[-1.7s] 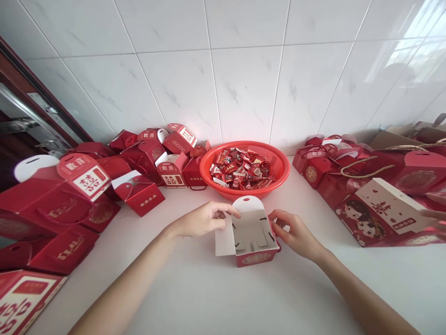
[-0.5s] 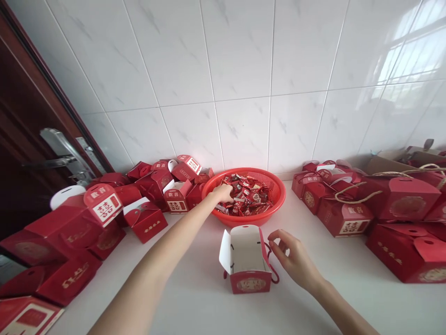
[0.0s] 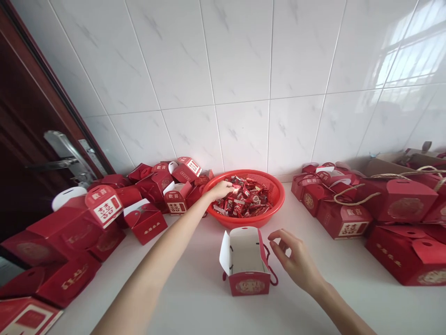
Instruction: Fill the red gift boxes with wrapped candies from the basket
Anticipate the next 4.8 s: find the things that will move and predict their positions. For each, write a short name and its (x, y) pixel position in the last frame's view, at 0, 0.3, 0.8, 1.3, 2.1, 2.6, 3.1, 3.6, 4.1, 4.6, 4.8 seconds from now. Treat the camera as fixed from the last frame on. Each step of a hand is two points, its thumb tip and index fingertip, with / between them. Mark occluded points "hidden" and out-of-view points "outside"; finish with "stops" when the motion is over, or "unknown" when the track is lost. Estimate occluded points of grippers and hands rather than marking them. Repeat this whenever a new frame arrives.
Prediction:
bunch of red candy packets: hidden (256, 197) (286, 228) (286, 230) (284, 231) (284, 231) (284, 233) (287, 229) stops
left hand: (240, 191)/(238, 192) (257, 194)/(259, 197) (255, 197)/(260, 193) (235, 206)/(234, 204) (238, 202)/(235, 203) (240, 186)/(239, 192) (243, 201)/(240, 197) (257, 191)/(257, 187) (279, 207)/(283, 203) (244, 195)/(246, 191) (243, 200)/(248, 192)
right hand: (272, 240)/(270, 246) (278, 229)/(272, 227) (284, 224)/(273, 223) (285, 222)/(274, 227) (284, 223)/(273, 227) (285, 222)/(273, 227) (284, 223)/(271, 230) (290, 220)/(281, 224) (298, 216)/(289, 219) (294, 217)/(287, 223) (294, 218)/(287, 223)

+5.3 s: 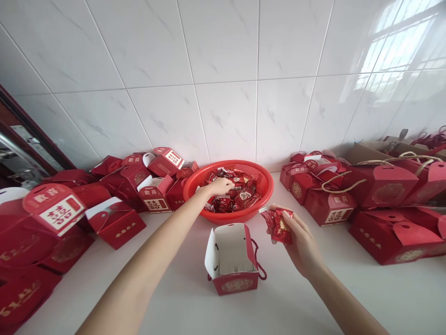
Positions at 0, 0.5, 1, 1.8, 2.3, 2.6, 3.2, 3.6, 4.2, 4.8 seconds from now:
bunch of red candy packets: (278, 224) (277, 225) (276, 226) (275, 228) (274, 232) (274, 233) (274, 233) (268, 233) (233, 192) (223, 200)
small red and white wrapped candies: hidden hidden hidden (232, 186) (222, 227) (220, 237) (234, 261) stops
left hand: (237, 187)/(229, 192) (233, 181)/(227, 184) (236, 191)/(223, 190) (232, 185)/(229, 196) (225, 237)/(223, 237) (229, 241)/(228, 246) (233, 255)/(241, 241) (249, 234)/(252, 219) (210, 203)/(219, 201) (206, 201)/(214, 212)
right hand: (282, 211)/(271, 208) (281, 211)/(270, 209) (279, 212)/(268, 211) (280, 214)/(268, 212) (277, 217)/(265, 216) (277, 218)/(265, 216) (278, 218)/(266, 216) (276, 220)/(262, 214) (246, 168)/(236, 170) (221, 204)/(225, 195)

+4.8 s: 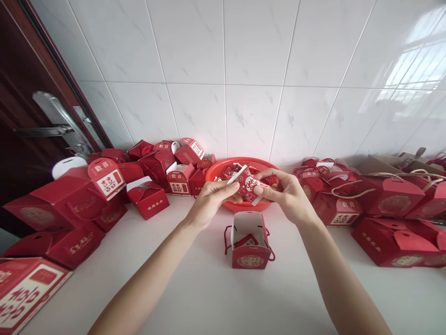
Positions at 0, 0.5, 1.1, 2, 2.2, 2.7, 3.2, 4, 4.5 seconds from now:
bunch of red candy packets: (254, 185) (247, 193) (249, 202) (252, 223) (258, 202) (248, 218) (249, 227) (243, 242) hidden
left hand: (241, 184)/(245, 194) (235, 182)/(234, 195) (244, 192)/(235, 207) (230, 221)/(240, 224) (227, 218)/(238, 218) (226, 217)/(236, 225) (240, 261)/(238, 231) (245, 266)/(247, 229) (246, 266)/(250, 224)
right hand: (254, 187)/(254, 182) (246, 200)/(247, 192) (247, 202)/(247, 190) (257, 217)/(258, 221) (249, 203)/(251, 203) (252, 218)/(254, 223) (253, 222)/(246, 227) (250, 240)/(250, 248) (247, 242)/(246, 245)

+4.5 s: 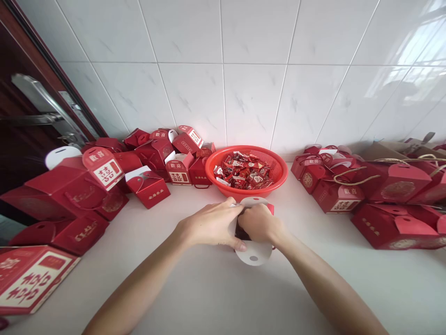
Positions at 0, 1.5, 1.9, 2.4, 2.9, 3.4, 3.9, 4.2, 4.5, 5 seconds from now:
red gift box with round gold emblem: (254, 233) (248, 227) (250, 228) (250, 228) (250, 228) (249, 228) (249, 221) (251, 218) (253, 220) (260, 220)
left hand: (248, 251)/(250, 211) (243, 236)/(244, 212) (248, 231)/(256, 202) (246, 215)/(240, 215) (246, 218)/(237, 215) (247, 219)/(235, 214) (244, 186)/(252, 180) (246, 194)/(258, 179) (251, 199)/(262, 181) (257, 200)/(258, 180)
right hand: (248, 228)/(247, 230) (264, 213)/(260, 214) (256, 216)/(258, 218) (259, 221)/(268, 217) (257, 223)/(261, 214) (265, 208)/(270, 205) (256, 194)/(255, 195) (247, 197)/(248, 190) (252, 196)/(246, 187) (259, 188)/(254, 185)

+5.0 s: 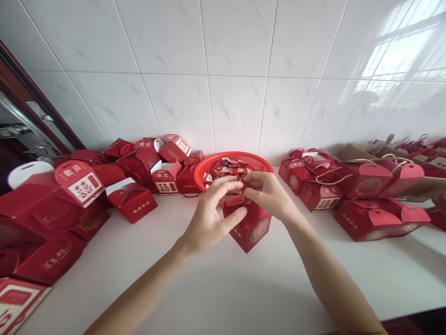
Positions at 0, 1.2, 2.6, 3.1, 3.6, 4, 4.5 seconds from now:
red gift box with round gold emblem: (248, 225) (418, 221) hidden hidden hidden hidden (413, 211)
red gift box with white double-happiness label: (17, 305) (17, 305) (17, 305) (34, 304) (51, 303) (222, 226) (236, 235)
left hand: (245, 206)/(245, 187) (254, 223)/(255, 210) (44, 230)/(24, 232) unknown
right hand: (246, 194)/(242, 192) (355, 198)/(358, 197) (247, 252)/(246, 261) (248, 253)/(246, 263) (247, 249)/(244, 257) (244, 245)/(244, 232) (250, 238)/(245, 214)

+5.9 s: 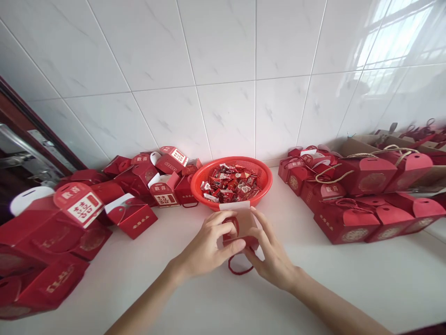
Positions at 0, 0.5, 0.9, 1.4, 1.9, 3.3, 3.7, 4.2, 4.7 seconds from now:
red gift box with white double-happiness label: (239, 233) (233, 237) (231, 237) (231, 242) (227, 251) (220, 246) stops
left hand: (242, 240)/(234, 247) (238, 235)/(241, 221) (211, 234)/(230, 221) (225, 250)/(227, 223) (224, 281)/(215, 226) (216, 194)/(220, 186) (222, 210)/(226, 199) (228, 205)/(228, 192) unknown
right hand: (248, 244)/(244, 237) (244, 262)/(236, 250) (257, 243)/(244, 239) (258, 238)/(258, 254) (249, 264)/(244, 244) (260, 231)/(253, 220) (259, 231)/(252, 223) (255, 234)/(249, 229) (254, 235)/(248, 235)

